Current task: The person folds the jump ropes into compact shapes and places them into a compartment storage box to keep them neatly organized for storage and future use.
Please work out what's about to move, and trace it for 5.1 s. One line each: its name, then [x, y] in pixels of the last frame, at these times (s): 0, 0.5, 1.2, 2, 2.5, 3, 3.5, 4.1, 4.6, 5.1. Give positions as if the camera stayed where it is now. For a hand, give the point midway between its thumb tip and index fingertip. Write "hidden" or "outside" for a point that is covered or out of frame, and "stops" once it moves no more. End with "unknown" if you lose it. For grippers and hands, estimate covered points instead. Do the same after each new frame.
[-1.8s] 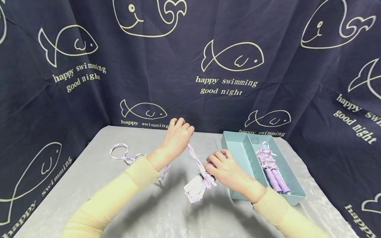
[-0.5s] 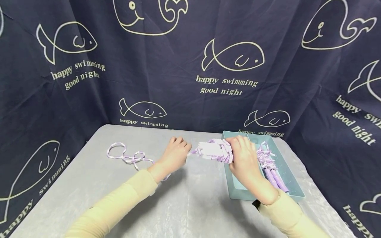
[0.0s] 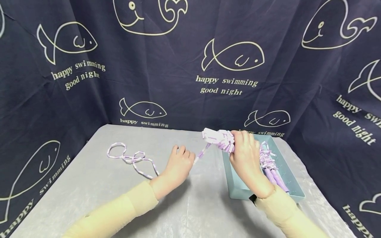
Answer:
purple and white beaded jump rope: [225, 141] [220, 140] [210, 159] [203, 177] [206, 176] [211, 183] [216, 178] [222, 158] [236, 139] [239, 129]
left hand: [191, 162] [196, 164] [207, 143] [199, 129] [197, 124] [187, 120] [188, 132] [187, 145] [182, 151] [189, 161]
right hand: [238, 141] [238, 138] [222, 151] [213, 165] [215, 163] [218, 166] [223, 162] [228, 148] [247, 139] [250, 134]

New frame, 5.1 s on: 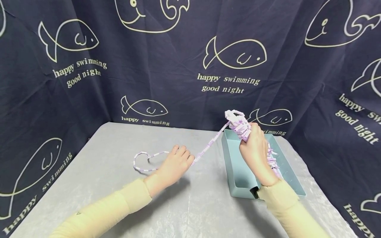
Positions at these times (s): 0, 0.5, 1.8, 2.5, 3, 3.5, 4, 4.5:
purple and white beaded jump rope: [240, 128] [229, 128] [202, 177] [199, 194] [207, 187] [222, 167] [232, 143] [235, 129]
left hand: [190, 160] [198, 174] [203, 136] [198, 130] [188, 130] [183, 139] [186, 149] [195, 165]
right hand: [252, 133] [246, 131] [214, 166] [210, 174] [215, 167] [225, 154] [242, 139] [246, 133]

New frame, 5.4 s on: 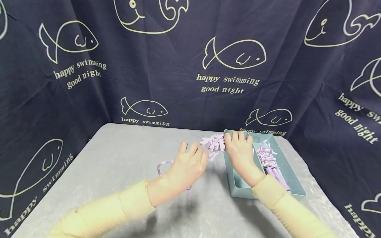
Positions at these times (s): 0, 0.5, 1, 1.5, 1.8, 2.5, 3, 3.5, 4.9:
purple and white beaded jump rope: [217, 143] [206, 165] [205, 183] [212, 180] [220, 171] [229, 148] [236, 126] [230, 125] [217, 161]
left hand: [203, 156] [198, 136] [192, 127] [183, 125] [177, 127] [187, 143] [194, 151] [205, 161] [208, 151]
right hand: [235, 139] [221, 154] [216, 164] [219, 162] [226, 155] [235, 144] [246, 132] [246, 128] [228, 148]

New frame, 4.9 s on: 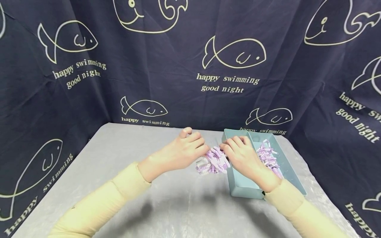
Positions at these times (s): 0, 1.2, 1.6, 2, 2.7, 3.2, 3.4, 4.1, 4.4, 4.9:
purple and white beaded jump rope: [217, 161] [220, 165] [221, 165] [219, 167] [219, 173] [219, 178] [218, 179] [219, 179] [220, 176] [219, 174]
left hand: [208, 151] [215, 158] [215, 156] [215, 159] [214, 167] [211, 170] [210, 170] [211, 171] [212, 167] [212, 165]
right hand: [227, 148] [227, 148] [228, 148] [226, 150] [225, 154] [222, 158] [221, 159] [221, 160] [222, 158] [222, 157]

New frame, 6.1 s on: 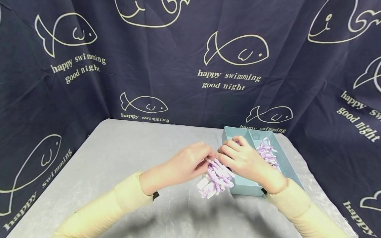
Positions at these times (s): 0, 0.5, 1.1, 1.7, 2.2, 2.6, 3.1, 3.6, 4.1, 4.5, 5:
purple and white beaded jump rope: [218, 176] [215, 175] [219, 174] [216, 177] [215, 175] [215, 177] [215, 188] [214, 179] [215, 172] [214, 176] [212, 170]
left hand: [213, 161] [208, 166] [209, 167] [208, 162] [209, 160] [210, 162] [203, 177] [202, 169] [204, 154] [206, 158] [200, 150]
right hand: [223, 154] [222, 156] [223, 157] [221, 157] [221, 155] [221, 157] [217, 166] [223, 160] [226, 158] [228, 163] [227, 166]

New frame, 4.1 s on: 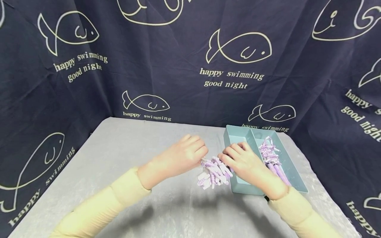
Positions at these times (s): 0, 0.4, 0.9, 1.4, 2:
purple and white beaded jump rope: [217, 171] [215, 175] [214, 169] [219, 157] [243, 135]
left hand: [205, 153] [207, 157] [202, 149] [200, 138] [178, 135]
right hand: [228, 158] [229, 162] [229, 165] [237, 158] [257, 144]

